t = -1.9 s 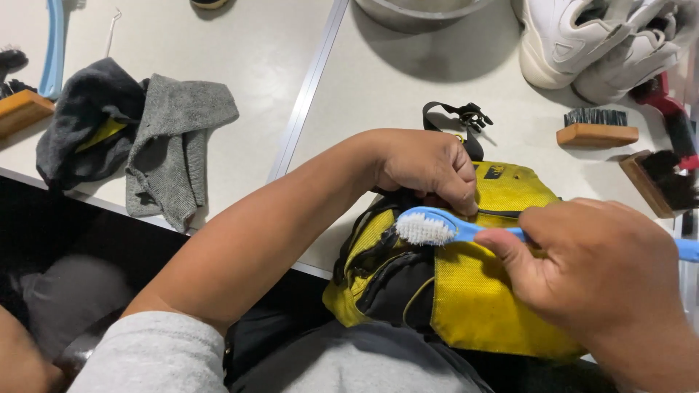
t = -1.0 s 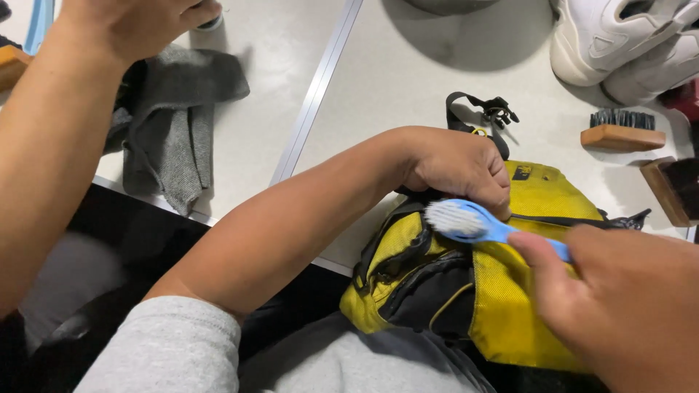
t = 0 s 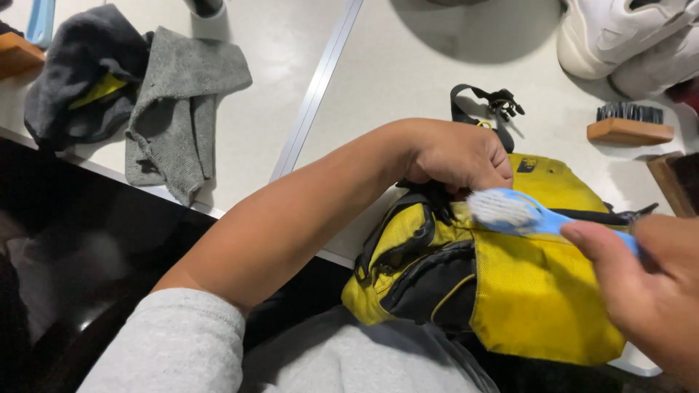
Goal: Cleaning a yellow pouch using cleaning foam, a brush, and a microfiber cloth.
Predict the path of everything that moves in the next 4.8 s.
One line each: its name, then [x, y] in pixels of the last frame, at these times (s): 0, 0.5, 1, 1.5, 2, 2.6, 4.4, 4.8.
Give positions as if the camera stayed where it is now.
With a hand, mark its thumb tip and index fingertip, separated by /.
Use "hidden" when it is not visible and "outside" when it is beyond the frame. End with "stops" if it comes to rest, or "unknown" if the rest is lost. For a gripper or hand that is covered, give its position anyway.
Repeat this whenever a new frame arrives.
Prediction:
blue cleaning brush with white bristles: [548, 232] [561, 231] [538, 235] [523, 240] [576, 226] [690, 255] outside [601, 324]
yellow and black pouch: [491, 262] [497, 265] [495, 263] [492, 263] [502, 259] [528, 256] [575, 254] [588, 266]
left hand: [507, 213]/[490, 212] [504, 209]/[482, 204] [509, 216]/[479, 202] [504, 214]/[482, 209] [510, 215]/[489, 214] [506, 213]/[486, 212] [499, 312]/[445, 321] [541, 318]/[528, 271]

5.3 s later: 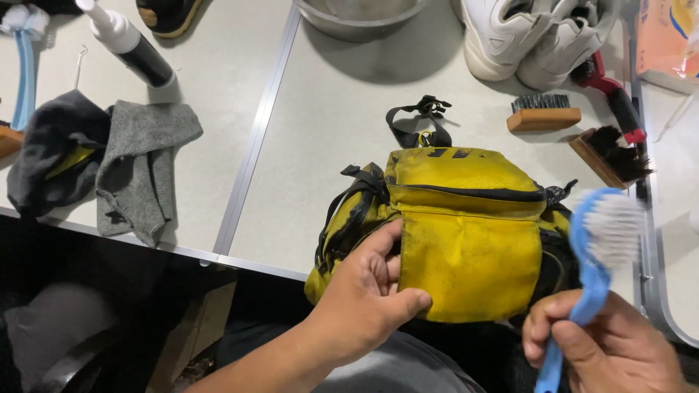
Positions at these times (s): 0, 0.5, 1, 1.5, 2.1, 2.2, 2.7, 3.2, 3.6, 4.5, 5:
blue cleaning brush with white bristles: [590, 300] [488, 242] [486, 236] [518, 221] [477, 307] [498, 273] [476, 265] [475, 262] [464, 284] [556, 317] [609, 336]
yellow and black pouch: [453, 231] [452, 225] [447, 227] [448, 227] [458, 226] [457, 225] [452, 226] [455, 225] [448, 227] [462, 223] [470, 235]
left hand: [431, 294]/[414, 218] [427, 297]/[422, 214] [422, 304]/[419, 219] [421, 305]/[422, 219] [419, 312]/[413, 224] [418, 314]/[416, 221] [415, 319]/[415, 221] [417, 313]/[422, 215] [412, 316]/[417, 218] [431, 297]/[456, 250] [459, 296]/[450, 266]
right hand: [556, 320]/[544, 307] [502, 239]/[531, 279] [494, 240]/[535, 286] [513, 239]/[538, 278] [494, 293]/[530, 326] [496, 278]/[539, 316] [480, 271]/[529, 299] [483, 264]/[529, 292] [475, 270]/[520, 291] unknown

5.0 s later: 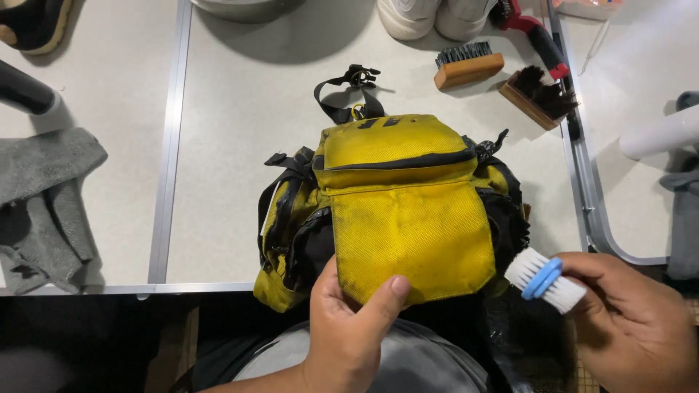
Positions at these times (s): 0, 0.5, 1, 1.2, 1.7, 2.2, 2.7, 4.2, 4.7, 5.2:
blue cleaning brush with white bristles: [552, 277] [617, 211] [560, 149] [525, 190] [580, 165] [566, 162] [529, 149] hidden [423, 171] [406, 166]
yellow and black pouch: [399, 210] [397, 211] [395, 207] [395, 208] [408, 200] [397, 207] [399, 207] [380, 199] [366, 216] [367, 220]
left hand: [396, 274]/[389, 243] [394, 279]/[392, 273] [390, 275]/[389, 274] [390, 274]/[389, 278] [425, 206]/[408, 213] [464, 145]/[446, 156] [459, 139]/[446, 150] [287, 180]/[309, 161] [313, 171]/[312, 176] [311, 167]/[304, 176]
right hand: [556, 282]/[546, 262] [586, 225]/[584, 213] [551, 153]/[565, 173] [527, 174]/[543, 201] [593, 156]/[557, 167] [583, 122]/[552, 160] [538, 97]/[545, 147] unknown

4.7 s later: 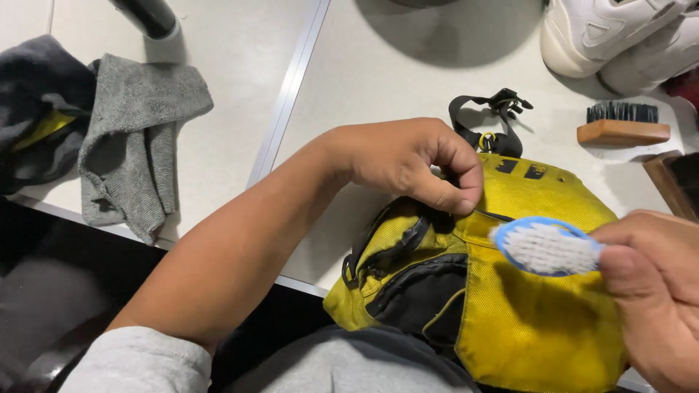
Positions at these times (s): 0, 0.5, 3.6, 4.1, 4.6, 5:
blue cleaning brush with white bristles: [590, 251] [567, 237] outside [679, 372] [646, 380] [675, 390]
yellow and black pouch: [497, 273] [492, 275] [505, 258] [505, 258] [509, 251] [524, 257]
left hand: [467, 212]/[460, 215] [464, 206]/[449, 211] outside unknown
right hand: [609, 253]/[573, 261] [575, 233]/[575, 269] outside/[694, 306] [657, 379]/[635, 333] [581, 345]/[600, 330] [614, 355]/[635, 338]

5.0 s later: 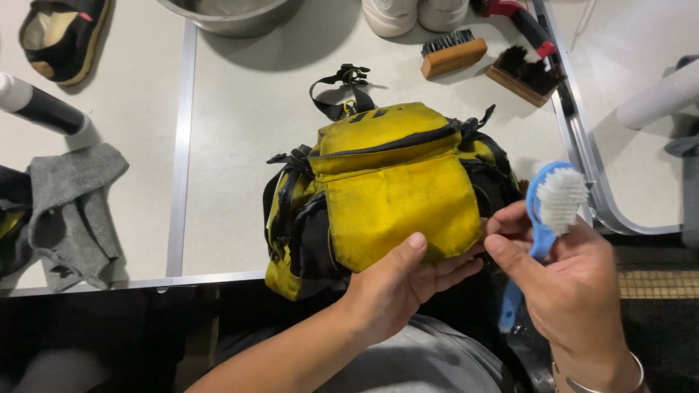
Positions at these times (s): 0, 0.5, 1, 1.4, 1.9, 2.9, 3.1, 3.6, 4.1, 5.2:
blue cleaning brush with white bristles: [541, 246] [512, 231] [490, 247] [512, 225] [593, 172] [530, 173] [530, 173] [530, 173] [530, 173] [518, 144]
white foam pump bottle: [661, 99] [661, 99] [661, 99] [661, 99] [661, 99] [698, 85] [651, 136] [483, 285] [484, 283] [563, 106]
left hand: [421, 235]/[460, 217] [416, 241]/[458, 234] [414, 240]/[447, 251] [413, 243]/[423, 257] [409, 236]/[455, 221] [413, 241]/[452, 231] [410, 240]/[449, 230] [410, 237]/[449, 232] [410, 238]/[450, 236] [409, 233]/[455, 232]
right hand: [490, 239]/[500, 218] [493, 229]/[505, 230] [475, 240]/[491, 248] [499, 219]/[516, 226] [587, 183]/[577, 169] [662, 89]/outside [614, 145]/outside [460, 295]/[478, 248] [460, 298]/[493, 244] [513, 174]/[516, 152]

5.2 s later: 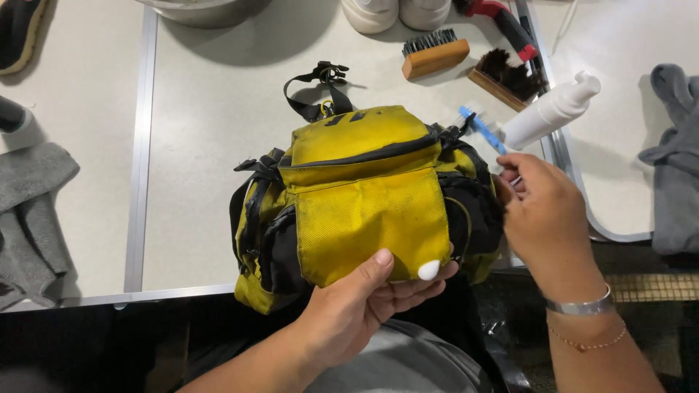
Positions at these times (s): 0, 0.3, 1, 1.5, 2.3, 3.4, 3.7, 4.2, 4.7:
blue cleaning brush with white bristles: [500, 150] [523, 170] [513, 180] [451, 215] [497, 189] [472, 194] [481, 189] [500, 185] [471, 219]
yellow and black pouch: [366, 200] [365, 199] [347, 148] [350, 144] stops
left hand: [388, 248]/[436, 245] [386, 248]/[430, 234] [367, 177]/[393, 157] [372, 180]/[414, 189] [371, 189]/[415, 180] [369, 192]/[411, 186] [372, 190]/[411, 182] [371, 188]/[420, 176] [372, 191]/[393, 202]
right hand: [494, 182]/[498, 159] [519, 189]/[532, 149] [496, 193]/[488, 191] [416, 216]/[463, 244] [458, 175]/[508, 218] [438, 189]/[494, 226] [446, 188]/[495, 220] [464, 178]/[518, 217] [438, 219]/[497, 257]

